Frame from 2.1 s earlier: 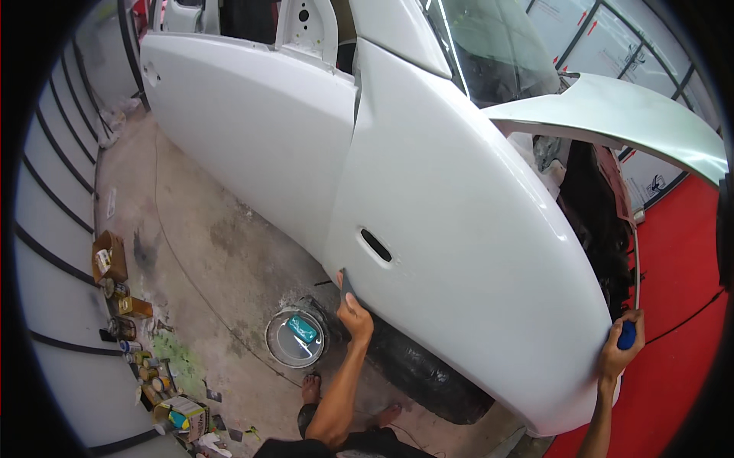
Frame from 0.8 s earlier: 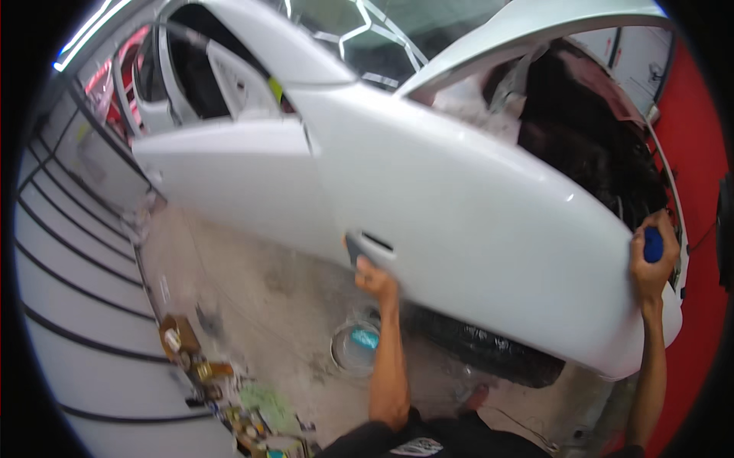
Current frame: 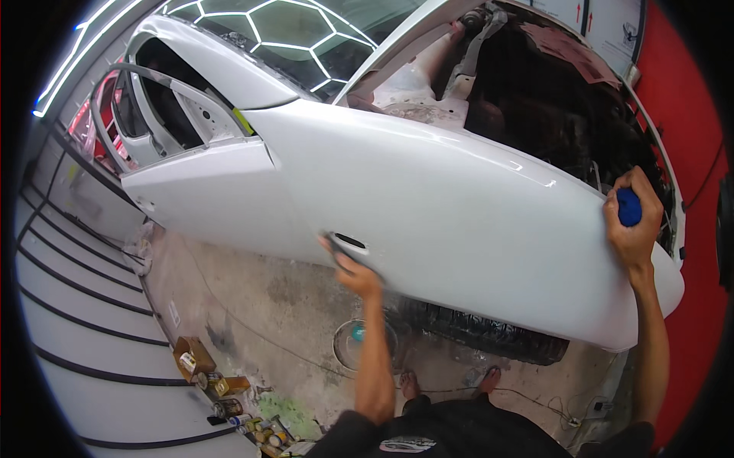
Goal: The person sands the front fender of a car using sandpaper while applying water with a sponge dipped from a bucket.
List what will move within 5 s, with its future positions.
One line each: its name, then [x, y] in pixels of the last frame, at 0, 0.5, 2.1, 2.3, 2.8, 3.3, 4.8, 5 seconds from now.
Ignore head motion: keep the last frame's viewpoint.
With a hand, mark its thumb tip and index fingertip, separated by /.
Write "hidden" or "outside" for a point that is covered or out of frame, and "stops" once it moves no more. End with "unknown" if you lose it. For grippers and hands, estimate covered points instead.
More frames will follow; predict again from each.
grey sandpaper wrapped on a yellow block: [339, 252] [397, 274] [405, 264] [361, 239] [383, 249] [389, 253] [432, 293] [459, 329]
blue sponge: [627, 206] [626, 204] [621, 202] [621, 201] [621, 201] [621, 200] [559, 295] [518, 335]
left hand: [358, 267]/[342, 252] [387, 280]/[370, 262] [405, 270]/[385, 249] [382, 261]/[360, 241] [396, 268]/[377, 248] [395, 268]/[377, 248] [409, 295]/[432, 282] [446, 330]/[450, 312]
right hand: [615, 195]/[620, 194] [611, 195]/[619, 192] [609, 192]/[618, 188] [609, 192]/[617, 188] [609, 192]/[618, 188] [610, 191]/[618, 188] [534, 303]/[539, 269] [494, 345]/[486, 328]

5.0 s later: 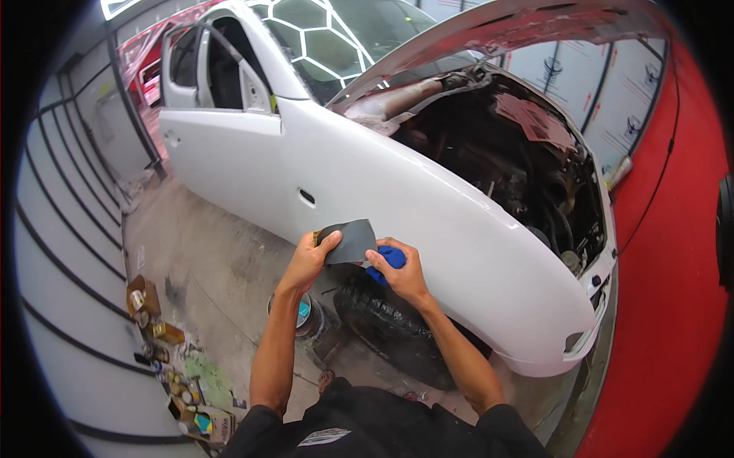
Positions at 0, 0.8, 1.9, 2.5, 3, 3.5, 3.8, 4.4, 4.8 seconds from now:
grey sandpaper wrapped on a yellow block: [347, 242] [288, 282] [272, 280] [281, 286] [289, 307] [296, 326] [284, 311] [321, 195] [300, 182]
blue sponge: [388, 261] [318, 282] [301, 275] [300, 281] [306, 308] [311, 341] [290, 306] [350, 149] [404, 146]
left hand: [338, 239]/[348, 237] [283, 274]/[283, 276] [264, 273]/[280, 270] [279, 302]/[282, 266] [288, 313]/[292, 294] [302, 328]/[299, 331] [290, 306]/[297, 306] [327, 205]/[317, 192] [316, 200]/[309, 190]
right hand: [366, 256]/[366, 248] [299, 291]/[307, 285] [288, 275]/[294, 274] [290, 275]/[294, 281] [297, 293]/[302, 307] [298, 330]/[312, 332] [280, 302]/[287, 302] [341, 151]/[349, 140] [387, 154]/[396, 143]

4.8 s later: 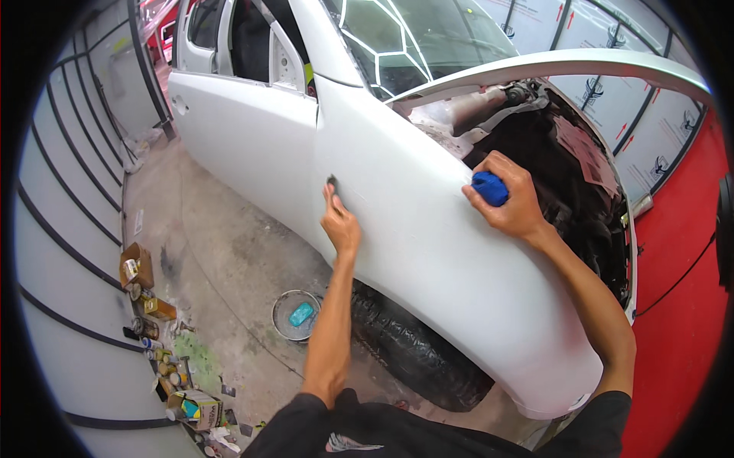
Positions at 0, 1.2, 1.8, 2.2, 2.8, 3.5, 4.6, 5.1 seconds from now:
grey sandpaper wrapped on a yellow block: [333, 188] [343, 203] [330, 155] [348, 182] [333, 130] [343, 116] [360, 199] [362, 225]
blue sponge: [490, 188] [491, 190] [492, 191] [491, 192] [489, 192] [487, 191] [392, 192] [472, 194]
left hand: [350, 215]/[341, 199] [338, 198]/[331, 180] [333, 170]/[327, 153] [338, 176]/[337, 156] [335, 149]/[331, 130] [346, 134]/[338, 113] [386, 221]/[358, 200] [371, 246]/[357, 228]
right hand: [467, 192]/[480, 180] [468, 190]/[483, 180] [470, 191]/[485, 183] [470, 191]/[484, 183] [470, 191]/[482, 182] [470, 189]/[481, 182] [388, 199]/[394, 193] [456, 192]/[465, 185]

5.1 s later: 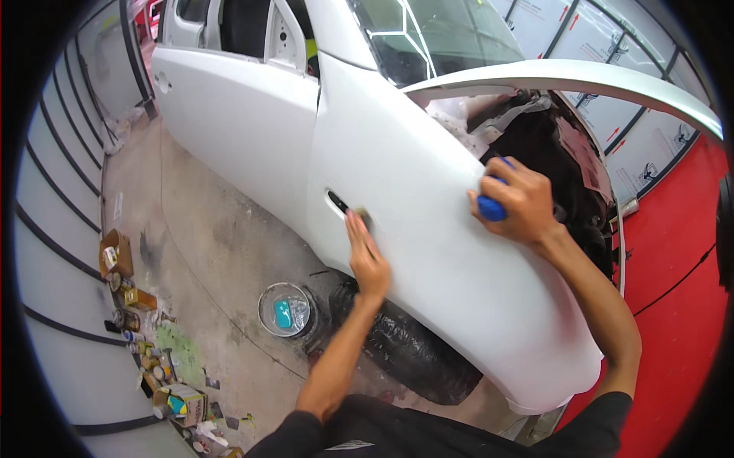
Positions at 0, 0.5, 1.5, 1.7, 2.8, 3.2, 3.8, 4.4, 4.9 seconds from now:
grey sandpaper wrapped on a yellow block: [362, 221] [389, 269] [367, 256] [327, 215] [328, 233] [348, 257] [316, 213] [335, 233] [318, 202]
blue sponge: [493, 202] [506, 199] [510, 198] stops
left hand: [371, 244]/[356, 224] [382, 268]/[374, 246] [354, 255]/[346, 235] [338, 241]/[332, 226] [331, 246]/[324, 230] [340, 258]/[335, 239] [322, 235]/[314, 220] [335, 244]/[329, 227] [329, 231]/[319, 213]
right hand: [476, 197]/[487, 192] [480, 191]/[498, 190] [484, 189]/[501, 192] [486, 188]/[502, 190] [491, 192]/[507, 196] stops

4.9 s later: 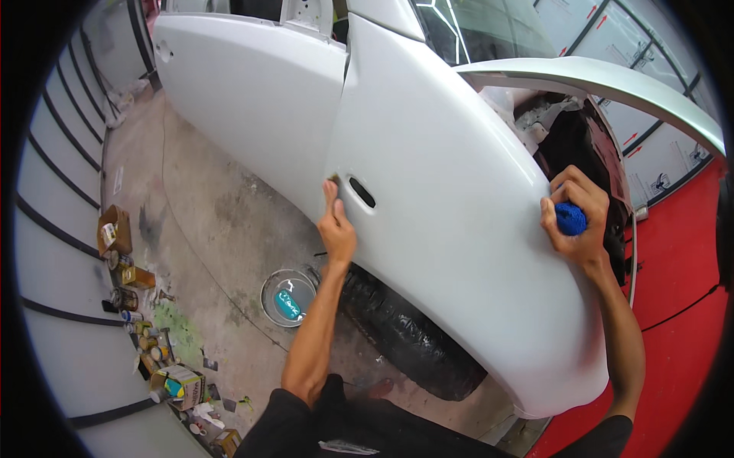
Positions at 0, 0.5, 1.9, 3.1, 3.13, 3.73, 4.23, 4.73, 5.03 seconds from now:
grey sandpaper wrapped on a yellow block: [335, 187] [402, 269] [399, 243] [393, 210] [380, 192] [361, 179] [352, 167] [338, 221] [300, 316]
left hand: [347, 221]/[336, 200] [391, 272]/[388, 246] [395, 261]/[393, 235] [386, 219]/[380, 192] [378, 210]/[370, 184] [361, 192]/[351, 172] [355, 178]/[347, 156] [338, 235]/[334, 223] [292, 314]/[297, 315]

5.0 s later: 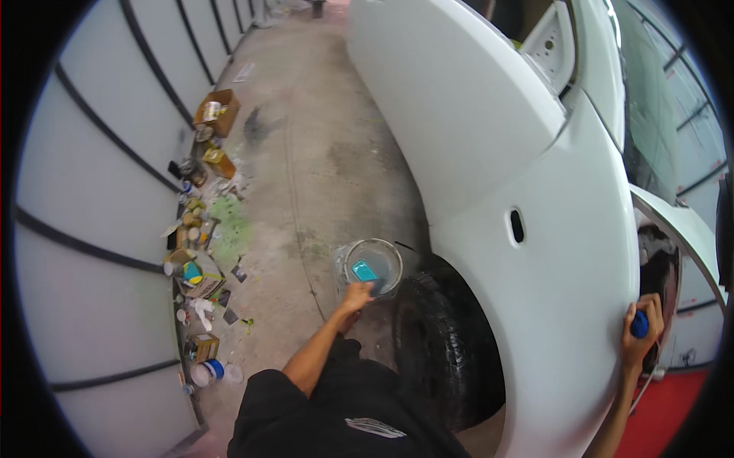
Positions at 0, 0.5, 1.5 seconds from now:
grey sandpaper wrapped on a yellow block: [374, 286] [383, 250] hidden
blue sponge: [639, 324] [639, 326] [378, 272]
left hand: [370, 281]/[370, 284] [381, 249]/[374, 248] [383, 269]/[378, 260]
right hand: [636, 305]/[638, 312] [636, 305]/[638, 313] [422, 354]/[429, 351]

